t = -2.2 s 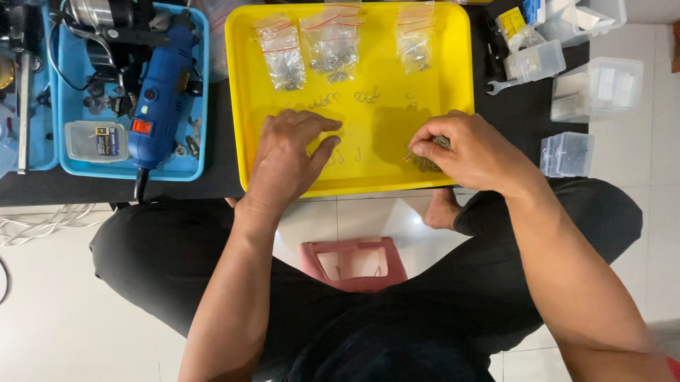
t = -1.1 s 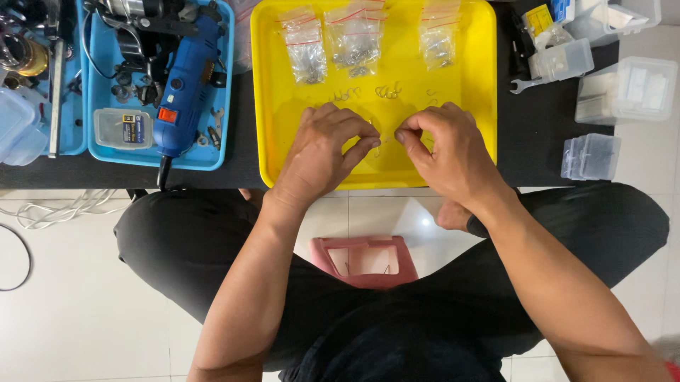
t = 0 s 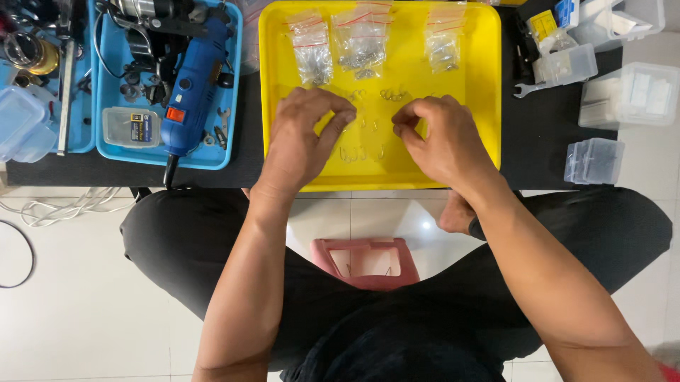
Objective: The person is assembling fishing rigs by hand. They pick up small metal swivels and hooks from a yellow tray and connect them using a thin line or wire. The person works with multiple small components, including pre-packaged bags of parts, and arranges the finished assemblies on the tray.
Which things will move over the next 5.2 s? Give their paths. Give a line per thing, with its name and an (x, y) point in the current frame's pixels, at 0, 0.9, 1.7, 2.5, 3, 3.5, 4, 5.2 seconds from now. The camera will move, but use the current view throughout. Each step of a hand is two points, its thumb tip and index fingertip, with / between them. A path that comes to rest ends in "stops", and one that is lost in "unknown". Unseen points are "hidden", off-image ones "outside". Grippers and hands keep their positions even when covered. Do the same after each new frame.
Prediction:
small silver fish hook: (393, 125) (369, 123) (351, 125) (372, 125) stops
left hand: (354, 114)/(355, 113) (311, 90)/(305, 85) (308, 86)/(304, 80) (314, 90)/(310, 82) (325, 99)/(326, 96) (378, 138)/(377, 135) (340, 106)/(342, 100) (313, 97)/(314, 80)
right hand: (398, 127)/(395, 124) (376, 128)/(374, 118) (351, 119)/(361, 121) (399, 135)/(386, 137) (389, 131)/(392, 127) (391, 139)/(388, 141) (404, 157)/(407, 155) (447, 136)/(447, 133)

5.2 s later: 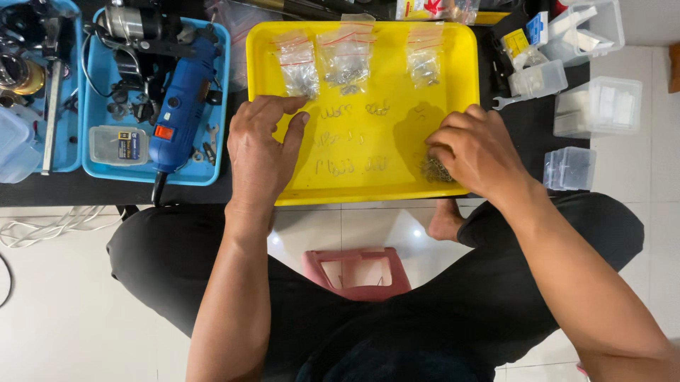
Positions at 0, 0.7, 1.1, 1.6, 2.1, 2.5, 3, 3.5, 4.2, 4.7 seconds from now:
small silver fish hook: hidden hidden hidden hidden hidden hidden (414, 155) (417, 105) stops
left hand: (301, 114)/(302, 98) (304, 113)/(302, 97) (305, 113)/(302, 98) (308, 114)/(303, 99) (310, 114)/(305, 101) stops
right hand: (431, 147)/(432, 145) (386, 159)/(402, 152) (384, 151)/(408, 137) (416, 164)/(423, 160) (411, 155)/(425, 158) (423, 155)/(424, 148) (416, 156)/(420, 147) (420, 104)/(423, 103) (442, 139)/(438, 137) (451, 128)/(449, 127)

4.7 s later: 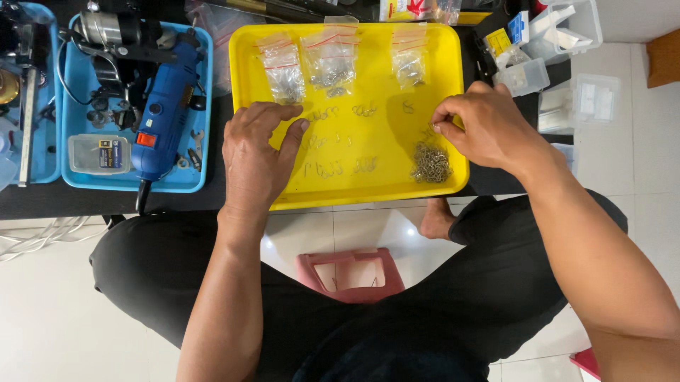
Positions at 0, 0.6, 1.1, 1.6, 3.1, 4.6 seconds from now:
left hand: (302, 121)/(297, 108) (303, 120)/(297, 107) (305, 123)/(301, 112) (303, 123)/(300, 113) (425, 181)/(427, 156) (431, 173)/(431, 142)
right hand: (440, 128)/(438, 127) (424, 113)/(419, 114) (437, 115)/(433, 110) (405, 119)/(395, 112) (458, 142)/(441, 137) (453, 146)/(438, 132)

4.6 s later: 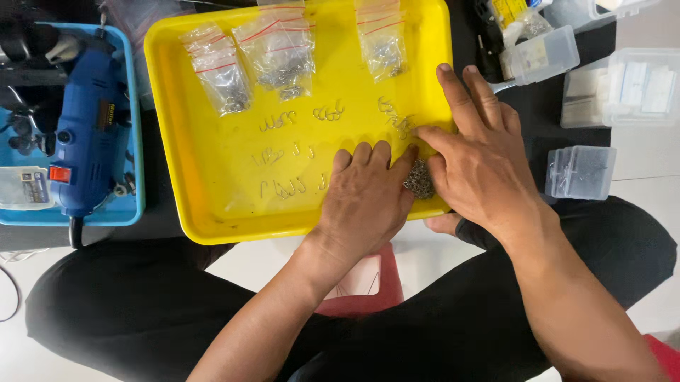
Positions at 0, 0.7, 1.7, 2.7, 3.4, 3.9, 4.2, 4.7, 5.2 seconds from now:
left hand: (409, 188)/(411, 148) (396, 186)/(401, 150) (321, 176)/(332, 141) (201, 136)/(203, 100) (218, 141)/(228, 120) (281, 152)/(284, 143) (290, 149)/(291, 143) (258, 131)/(271, 125) (243, 139)/(244, 125)
right hand: (437, 154)/(419, 136) (420, 139)/(428, 138) (400, 174)/(403, 170) (383, 172)/(386, 164) (330, 142)/(342, 144) (335, 141)/(338, 138) (319, 151)/(328, 151) (338, 134)/(341, 135) (296, 152)/(302, 144)

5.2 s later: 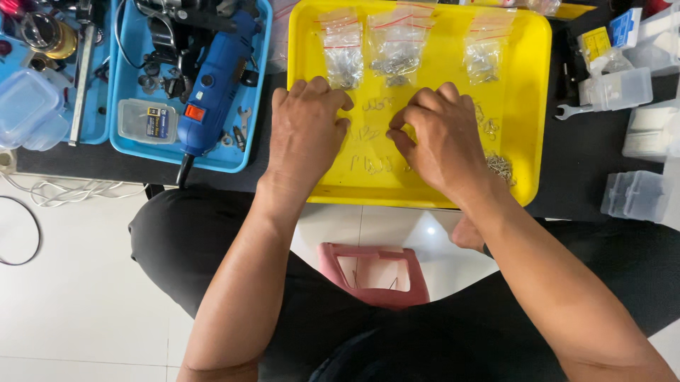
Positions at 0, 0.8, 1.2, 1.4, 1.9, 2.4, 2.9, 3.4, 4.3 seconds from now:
left hand: (347, 114)/(349, 102) (364, 118)/(370, 107) (359, 113)/(362, 100) (359, 112)/(361, 99) (358, 111)/(358, 95) stops
right hand: (389, 134)/(396, 128) (500, 145)/(500, 137) (489, 147)/(494, 139) (485, 137)/(494, 133) (493, 144)/(496, 140) (487, 156)/(492, 152) (480, 139)/(492, 130) (503, 139)/(503, 127) (495, 172)/(487, 145)

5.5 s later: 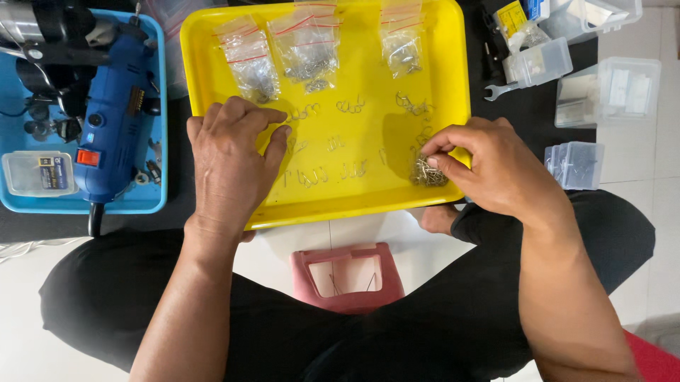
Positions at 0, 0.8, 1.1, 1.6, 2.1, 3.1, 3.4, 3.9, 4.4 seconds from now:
small silver fish hook: hidden hidden hidden hidden hidden (401, 153) (392, 158) (400, 159) (370, 171)
left hand: (283, 129)/(281, 115) (283, 130)/(281, 115) (278, 127)/(276, 113) (276, 123)/(271, 108) (274, 123)/(269, 107) (274, 122)/(270, 107) (275, 123)/(273, 110) (348, 168)/(350, 158) (366, 185)/(365, 179)
right hand: (429, 162)/(428, 156) (402, 166)/(404, 157) (392, 163)/(402, 165) (399, 164)/(402, 159) (388, 168)/(399, 170) (403, 157)/(405, 152) (392, 158)/(406, 155) (410, 154)/(402, 164) (375, 166)/(373, 172)

